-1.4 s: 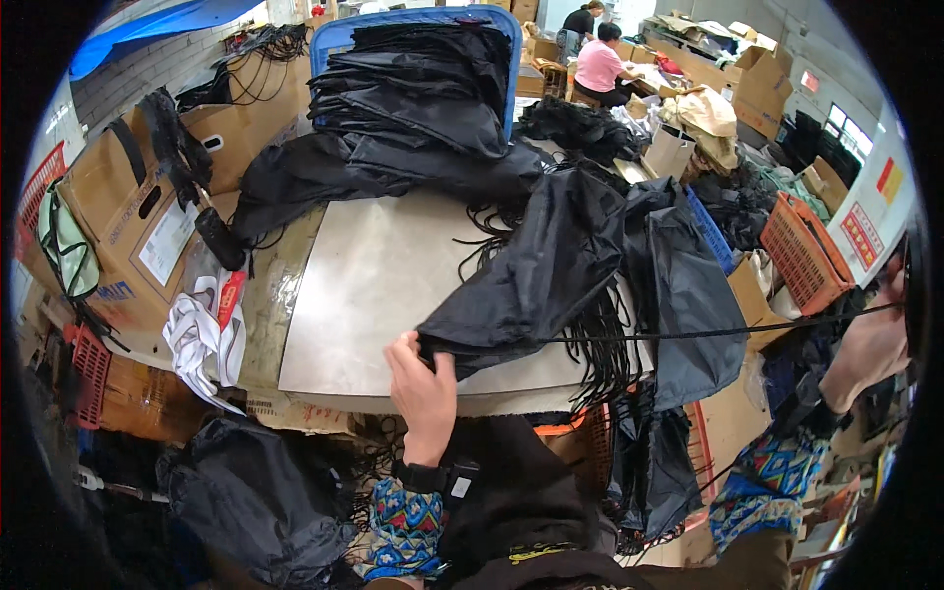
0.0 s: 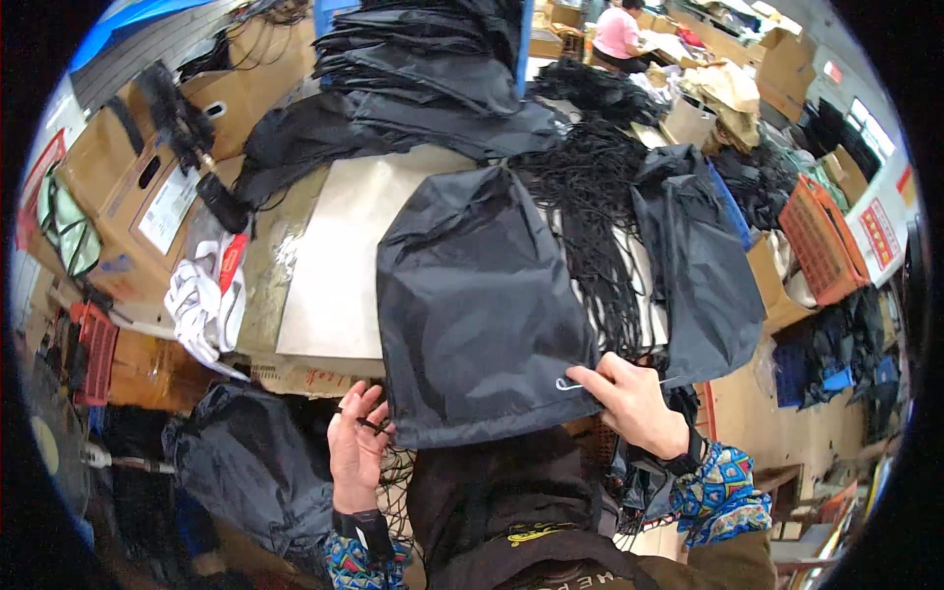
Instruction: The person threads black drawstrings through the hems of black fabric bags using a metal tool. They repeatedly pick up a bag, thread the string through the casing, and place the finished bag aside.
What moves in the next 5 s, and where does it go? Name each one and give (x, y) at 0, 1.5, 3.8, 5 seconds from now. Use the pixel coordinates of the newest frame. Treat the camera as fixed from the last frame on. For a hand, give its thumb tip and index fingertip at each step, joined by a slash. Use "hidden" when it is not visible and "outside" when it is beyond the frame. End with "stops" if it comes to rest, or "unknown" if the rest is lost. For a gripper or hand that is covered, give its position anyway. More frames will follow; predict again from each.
metal wire threading tool: (627, 386) hidden (693, 205) hidden
black fabric bag: (475, 313) (685, 232) stops
bunch of black fabric bags: (406, 91) (406, 91) (338, 139) (422, 202)
left hand: (368, 395)/(374, 382) (667, 392)/(635, 401) (317, 75)/(323, 71) (438, 186)/(426, 161)
right hand: (589, 397)/(571, 373) (749, 233)/(742, 229) (757, 281)/(752, 263) (740, 294)/(738, 273)

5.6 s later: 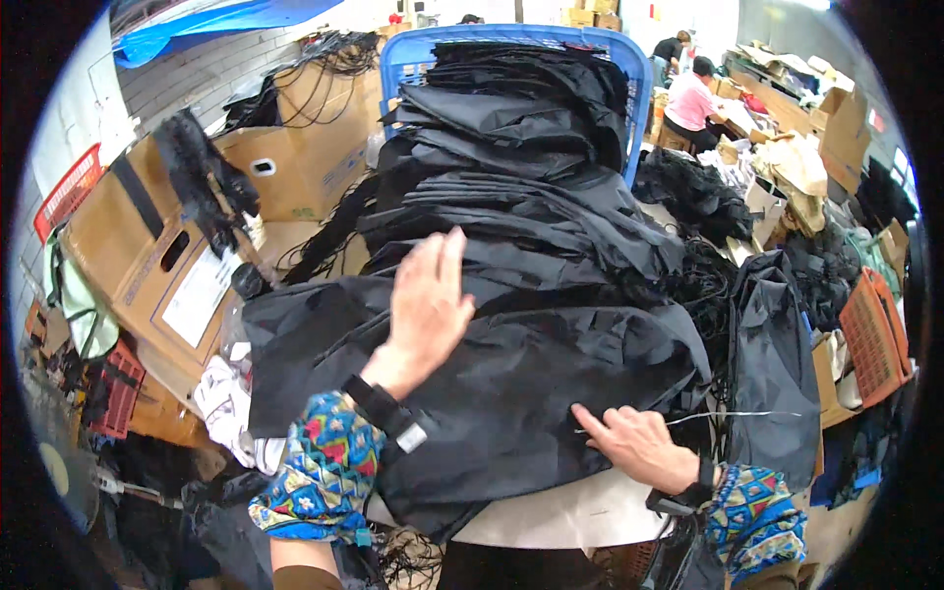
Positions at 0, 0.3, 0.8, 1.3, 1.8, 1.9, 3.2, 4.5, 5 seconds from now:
metal wire threading tool: (681, 419) (676, 429) (673, 429) (679, 437) (667, 434) (668, 422) (719, 571) (666, 574) (706, 512)
bunch of black fabric bags: (487, 391) (487, 391) (487, 391) (487, 391) (487, 391) (487, 391) (453, 368) (460, 409) (460, 409)
bunch of black fabric bags: (516, 229) (516, 229) (550, 203) (565, 64) (523, 261) (499, 299) (452, 283) (446, 301) (446, 301)
left hand: (476, 303)/(471, 244) (504, 258)/(519, 174) (502, 236)/(518, 175) (461, 37)/(477, 17) (459, 283)/(460, 216) (497, 396)/(485, 337) (540, 343)/(542, 314) unknown
right hand: (603, 442)/(585, 409) (597, 450)/(578, 418) (584, 452)/(572, 418) (578, 455)/(570, 421) (573, 447)/(564, 414) (568, 437)/(561, 411) (665, 539)/(665, 520) (668, 570)/(672, 550) (658, 490)/(646, 470)

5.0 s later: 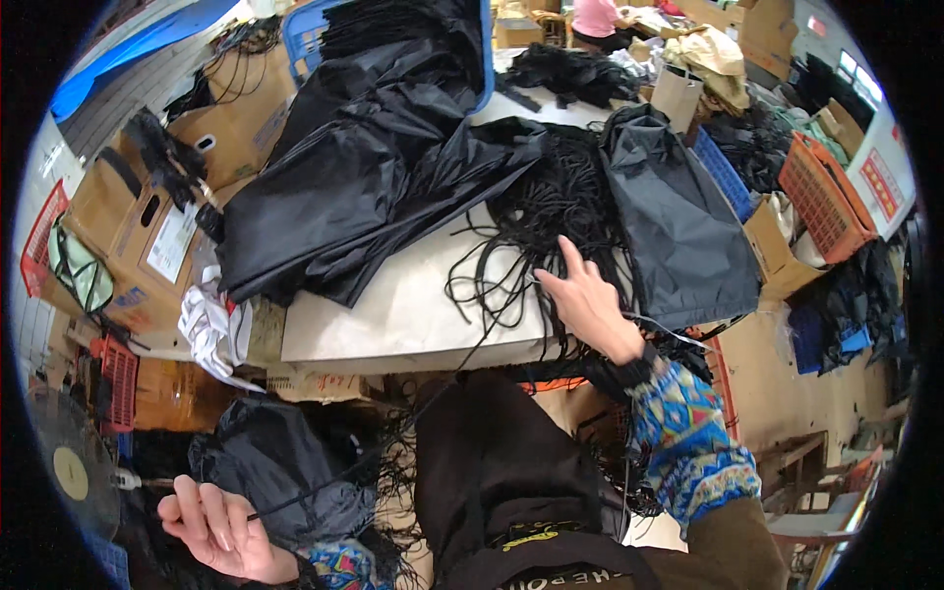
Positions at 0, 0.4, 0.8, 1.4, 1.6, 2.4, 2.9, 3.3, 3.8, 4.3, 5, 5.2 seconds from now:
metal wire threading tool: (627, 314) (619, 220) (598, 247) (529, 428) (521, 428) (541, 450) (513, 446) (497, 429) (497, 405) (518, 407) hidden hidden
black drawstring: (406, 425) (451, 347) (471, 366) (472, 419) (461, 418) (500, 449) (473, 442) (456, 425) (461, 403) (476, 402) (487, 404) (520, 404)
left hand: (160, 516)/(167, 514) (163, 575)/(154, 563) (348, 403)/(351, 391) (470, 421)/(473, 414) (459, 422)/(459, 415) (500, 452)/(499, 449) (472, 449)/(474, 442) (452, 429)/(454, 420) (459, 409)/(461, 403) (471, 404)/(472, 401) (469, 338)/(467, 332) (499, 337)/(499, 331)
right hand: (566, 295)/(546, 275) (583, 200)/(585, 202) (575, 240)/(566, 230) (514, 434)/(495, 412) (509, 430)/(489, 411) (536, 452)/(524, 443) (510, 452)/(495, 439) (490, 430)/(474, 423) (495, 413)/(478, 400) (512, 413)/(492, 397) (537, 463)/(521, 458) (549, 454)/(554, 471)

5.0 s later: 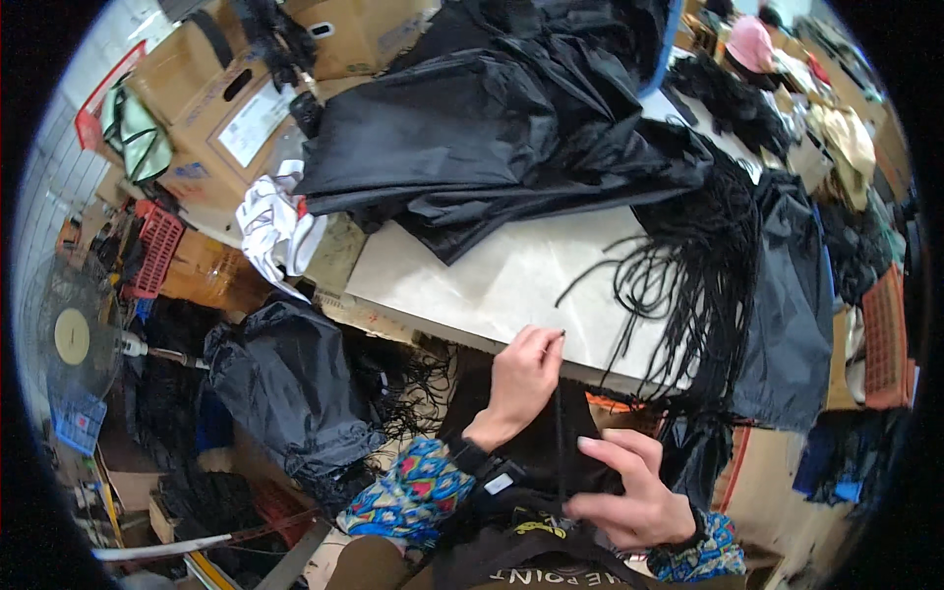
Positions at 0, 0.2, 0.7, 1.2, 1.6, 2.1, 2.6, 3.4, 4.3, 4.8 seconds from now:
metal wire threading tool: hidden hidden hidden (653, 419) (650, 371) (668, 358) (617, 433) (633, 445) (650, 442) (559, 350)
black fabric bag: (443, 147) (443, 147) (440, 136) (510, 198) (580, 265) (611, 267) (651, 277) (656, 284) (639, 288) (639, 284)
black drawstring: (561, 428) (596, 444) (683, 472) (622, 476) (627, 432) (639, 435) (600, 421) (607, 417) (621, 476) (644, 427)
left hand: (562, 345)/(561, 336) (589, 352)/(591, 346) (410, 180)/(395, 181) (574, 286)/(586, 248) (471, 357)/(466, 359) (538, 378)/(533, 366) (579, 393)/(581, 405) (582, 396)/(590, 395) (600, 407)/(598, 416) (637, 411)/(616, 416)
right hand: (588, 510)/(578, 502) (625, 530)/(616, 541) (675, 489)/(659, 502) (655, 425)/(636, 426) (628, 352)/(624, 325) (652, 345)/(651, 332) (589, 414)/(596, 410) (600, 435)/(606, 436) (626, 442)/(629, 421) (661, 427)/(661, 419)

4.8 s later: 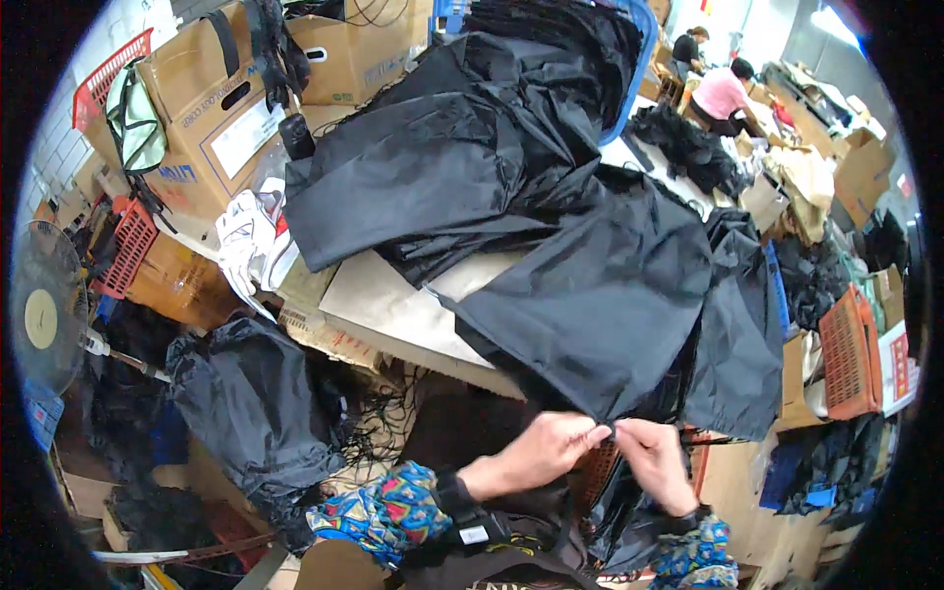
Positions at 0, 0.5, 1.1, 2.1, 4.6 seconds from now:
metal wire threading tool: (524, 366) (542, 331) (742, 505) (612, 453) (718, 343)
black fabric bag: (597, 302) (616, 255) (579, 283) (596, 296) (687, 360)
black drawstring: (605, 435) (594, 384) (662, 458) (590, 422) (727, 327)
left hand: (597, 418)/(578, 426) (580, 358)/(568, 358) (482, 305)/(500, 285) (578, 401)/(580, 405) (621, 419)/(625, 404)
right hand: (620, 437)/(619, 429) (623, 390)/(627, 373) (802, 518)/(806, 513) (591, 415)/(593, 403) (741, 335)/(761, 277)

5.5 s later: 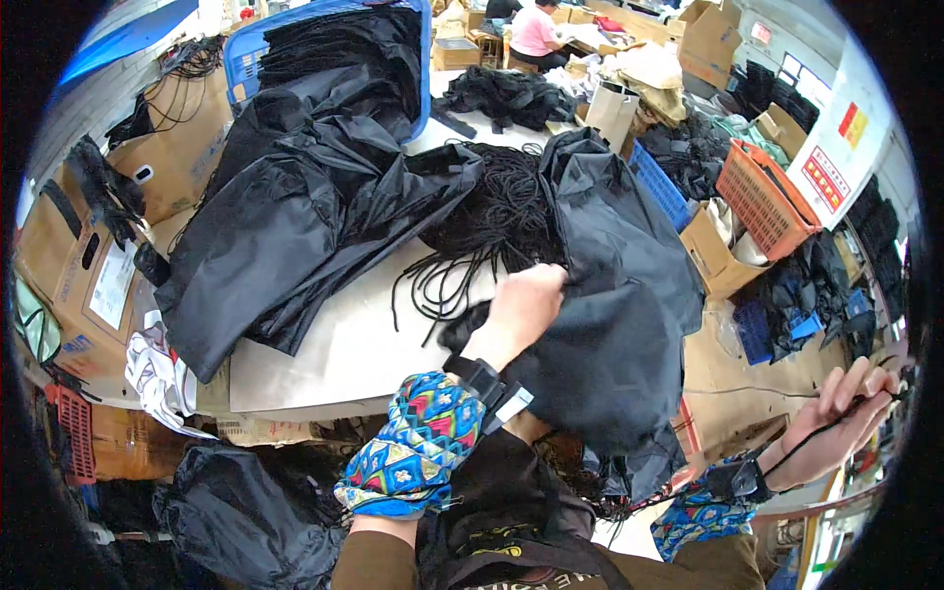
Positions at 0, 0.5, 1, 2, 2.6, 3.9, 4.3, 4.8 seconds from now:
metal wire threading tool: (782, 394) (731, 308) (725, 274) (568, 367) (585, 348) (575, 376) (533, 421) (532, 429)
black fabric bag: (597, 361) (311, 266) (218, 293) (456, 258) (421, 248) (415, 280) stops
black drawstring: (804, 440) (517, 314) (449, 344) (291, 367) (305, 376) stops
left hand: (558, 289)/(553, 284) (220, 315)/(232, 308) (162, 383)/(164, 385) (320, 320)/(343, 304) (380, 322)/(367, 299) unknown
right hand: (886, 393)/(878, 377) (740, 306)/(743, 294) (727, 277)/(726, 275) (537, 360)/(528, 328) (550, 334)/(564, 329) (563, 375)/(557, 368) (522, 427)/(505, 405) (503, 433)/(484, 415)

